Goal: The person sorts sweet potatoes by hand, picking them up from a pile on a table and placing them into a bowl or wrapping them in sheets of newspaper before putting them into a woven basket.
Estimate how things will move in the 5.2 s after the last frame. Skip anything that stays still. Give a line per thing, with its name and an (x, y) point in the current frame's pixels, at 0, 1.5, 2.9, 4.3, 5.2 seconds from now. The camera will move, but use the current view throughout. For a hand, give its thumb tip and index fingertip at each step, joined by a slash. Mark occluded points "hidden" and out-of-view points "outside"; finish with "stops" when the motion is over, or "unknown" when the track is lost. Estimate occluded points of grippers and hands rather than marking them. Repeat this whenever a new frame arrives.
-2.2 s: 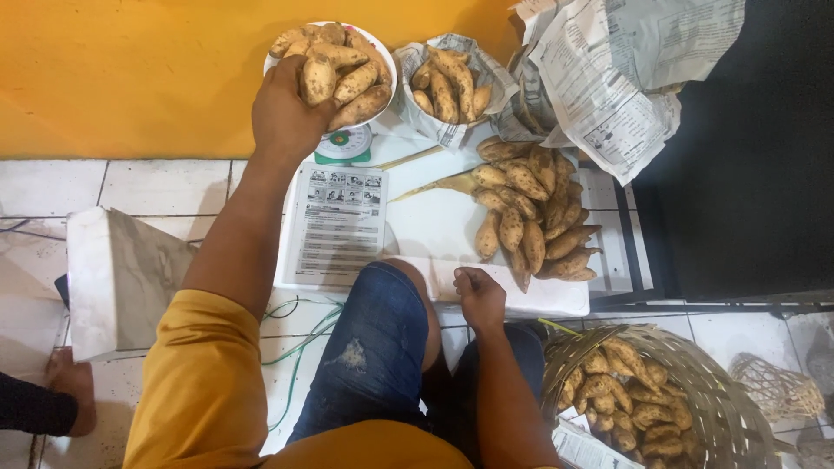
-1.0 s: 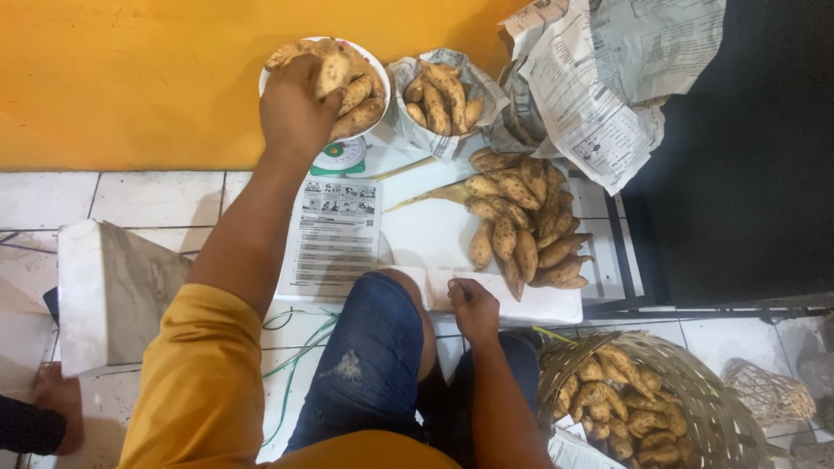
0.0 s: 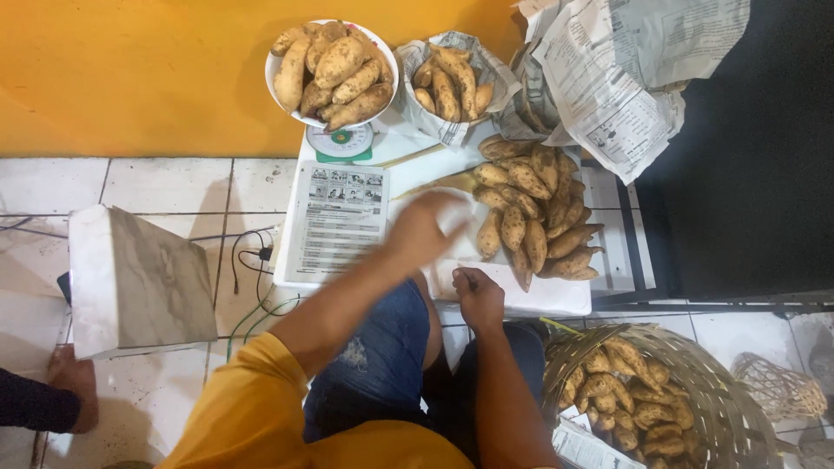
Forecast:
small newspaper-lined basket: (625, 73) (640, 67) (626, 68) (492, 127) (429, 161)
left hand: (463, 224)/(464, 204) (620, 44)/(553, 10) (572, 20)/(570, 27) (434, 181)/(435, 156) (372, 164)/(362, 165)
right hand: (459, 274)/(459, 273) (488, 299)/(492, 300) stops

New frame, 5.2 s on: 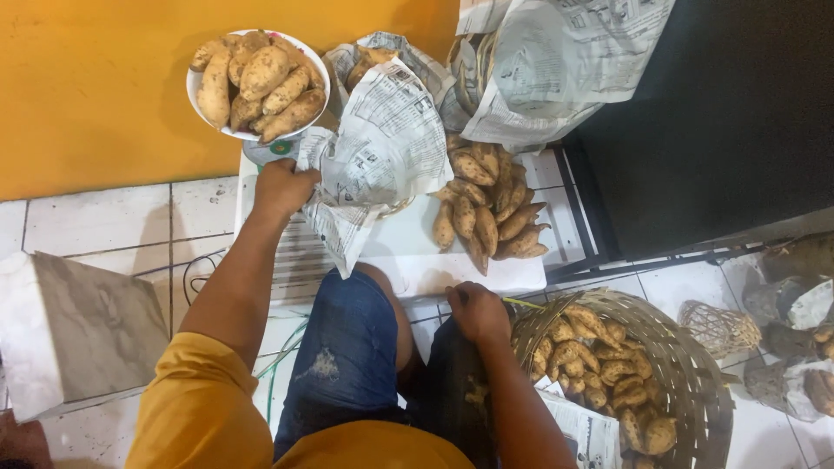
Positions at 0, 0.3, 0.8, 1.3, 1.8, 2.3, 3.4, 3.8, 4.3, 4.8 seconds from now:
small newspaper-lined basket: (371, 165) (369, 161) (368, 157) (366, 154) (359, 153) (370, 157) (403, 198) (412, 216) (406, 206) (415, 204)
stack of newspaper-lined baskets: (534, 68) (534, 68) (534, 68) (534, 68) (535, 52) (520, 41) (524, 53) stops
left hand: (314, 175)/(305, 177) (314, 169)/(291, 168) (312, 166)/(284, 168) (294, 179)/(284, 186) (311, 174)/(285, 185) (315, 188)/(297, 187) (329, 217)/(320, 204) (334, 221)/(329, 207) (367, 183)/(354, 147) (434, 230)/(431, 201)
right hand: (454, 291)/(458, 293) (455, 292)/(458, 294) (451, 293)/(456, 294) (504, 200)/(525, 170) (528, 128)/(524, 110) (553, 87)/(545, 76) (556, 140)/(599, 98) (495, 199)/(500, 205) (470, 223)/(466, 230) (485, 231)/(472, 230)

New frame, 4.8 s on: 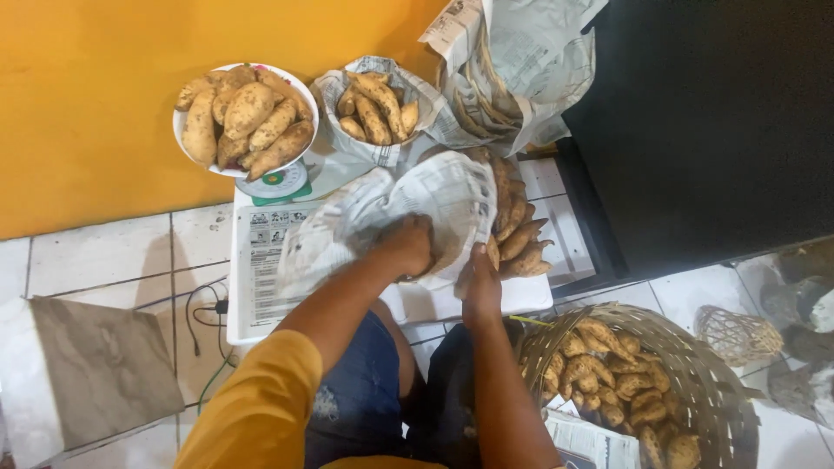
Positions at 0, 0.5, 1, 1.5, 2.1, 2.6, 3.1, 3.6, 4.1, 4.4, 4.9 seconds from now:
small newspaper-lined basket: (410, 228) (407, 236) (406, 238) (390, 226) (392, 224) (370, 208) (360, 196) stops
left hand: (431, 254)/(427, 223) (413, 260)/(404, 235) (407, 261)/(401, 251) (396, 228)/(395, 214) (374, 286)/(384, 261) (364, 259)/(372, 258) (360, 244)/(369, 229) (358, 251)/(367, 225) (333, 212)/(330, 192) (262, 136)/(243, 97) (265, 117)/(236, 88)
right hand: (483, 251)/(471, 250) (448, 270)/(441, 267) (438, 281)/(439, 297) (437, 286)/(434, 292) (447, 280)/(442, 286) (444, 278)/(439, 286) (439, 281)/(435, 286) (438, 282)/(434, 288) (429, 298)/(428, 301) (402, 338)/(398, 334) (396, 337)/(394, 334)

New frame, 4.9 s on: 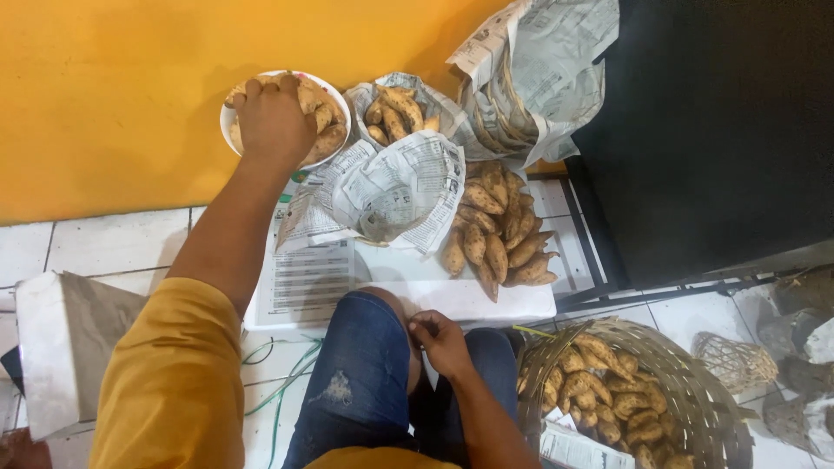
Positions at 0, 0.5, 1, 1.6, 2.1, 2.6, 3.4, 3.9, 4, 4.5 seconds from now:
plump oval sweet potato: (305, 100) (342, 103) hidden hidden hidden (394, 222) stops
speckled tapered sweet potato: hidden hidden (285, 104) (285, 104) (285, 104) (285, 104) (296, 103) (380, 164) (394, 199) hidden
left hand: (308, 114)/(286, 85) (346, 125)/(332, 73) (392, 210)/(382, 211) (398, 209)/(392, 211) (401, 208)/(396, 208) (344, 122)/(353, 118) (304, 117)/(279, 72) (373, 183)/(362, 159) (390, 212)/(382, 198) (390, 206)/(383, 201)

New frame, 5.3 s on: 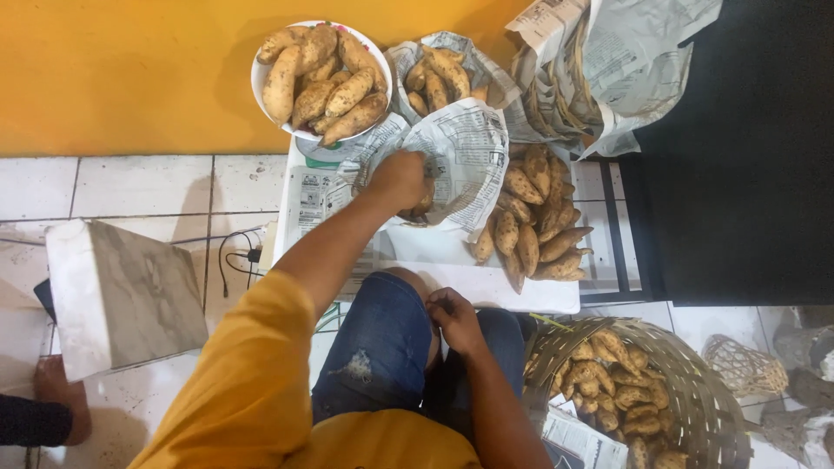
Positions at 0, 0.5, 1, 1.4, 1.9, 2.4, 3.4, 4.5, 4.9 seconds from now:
long reddish sweet potato: (354, 119) (354, 119) (354, 119) (354, 119) (354, 119) (340, 114) (421, 176) hidden hidden
pale speckled sweet potato: (349, 92) (349, 92) (349, 92) (349, 92) (349, 92) (349, 92) (349, 92) (347, 94) (420, 141)
left hand: (428, 179)/(421, 164) (319, 250)/(277, 223) (311, 239)/(274, 234) stops
right hand: (429, 306)/(429, 304) (441, 250)/(456, 242) (443, 213)/(436, 228) (475, 216)/(509, 218) (381, 159)/(377, 122) (327, 135)/(321, 130) (408, 163)/(416, 156) (360, 99)/(345, 85) (410, 152)/(433, 130)

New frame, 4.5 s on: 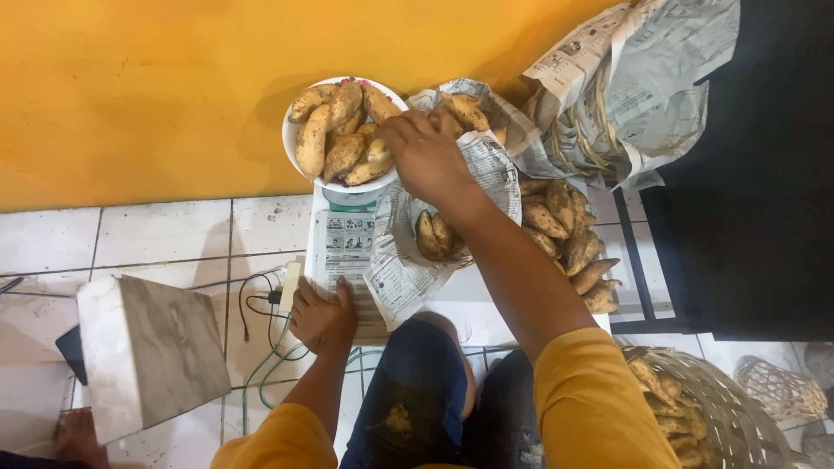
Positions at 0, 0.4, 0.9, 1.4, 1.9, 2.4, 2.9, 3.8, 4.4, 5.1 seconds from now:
pale speckled sweet potato: (380, 146) (448, 183) (418, 214) stops
long orange-brown sweet potato: (382, 106) (382, 106) (382, 106) (382, 106) (383, 101) (384, 100) (458, 149) (451, 206) stops
left hand: (341, 281)/(305, 279) (341, 280)/(305, 279) (340, 280)/(303, 278) (340, 280)/(302, 278) (341, 278)/(304, 277) (343, 278)/(306, 278) (340, 277)/(304, 276) (341, 278)/(305, 277) (338, 278)/(300, 277) (317, 165)/(300, 151)
right hand: (393, 149)/(378, 137) (438, 194)/(460, 171) (432, 210)/(444, 203) (413, 164)/(414, 154) (377, 118)/(390, 100) (380, 112)/(395, 98) (449, 165)/(467, 149) (439, 219)/(450, 200) (503, 292)/(518, 271) (519, 359)/(525, 345)

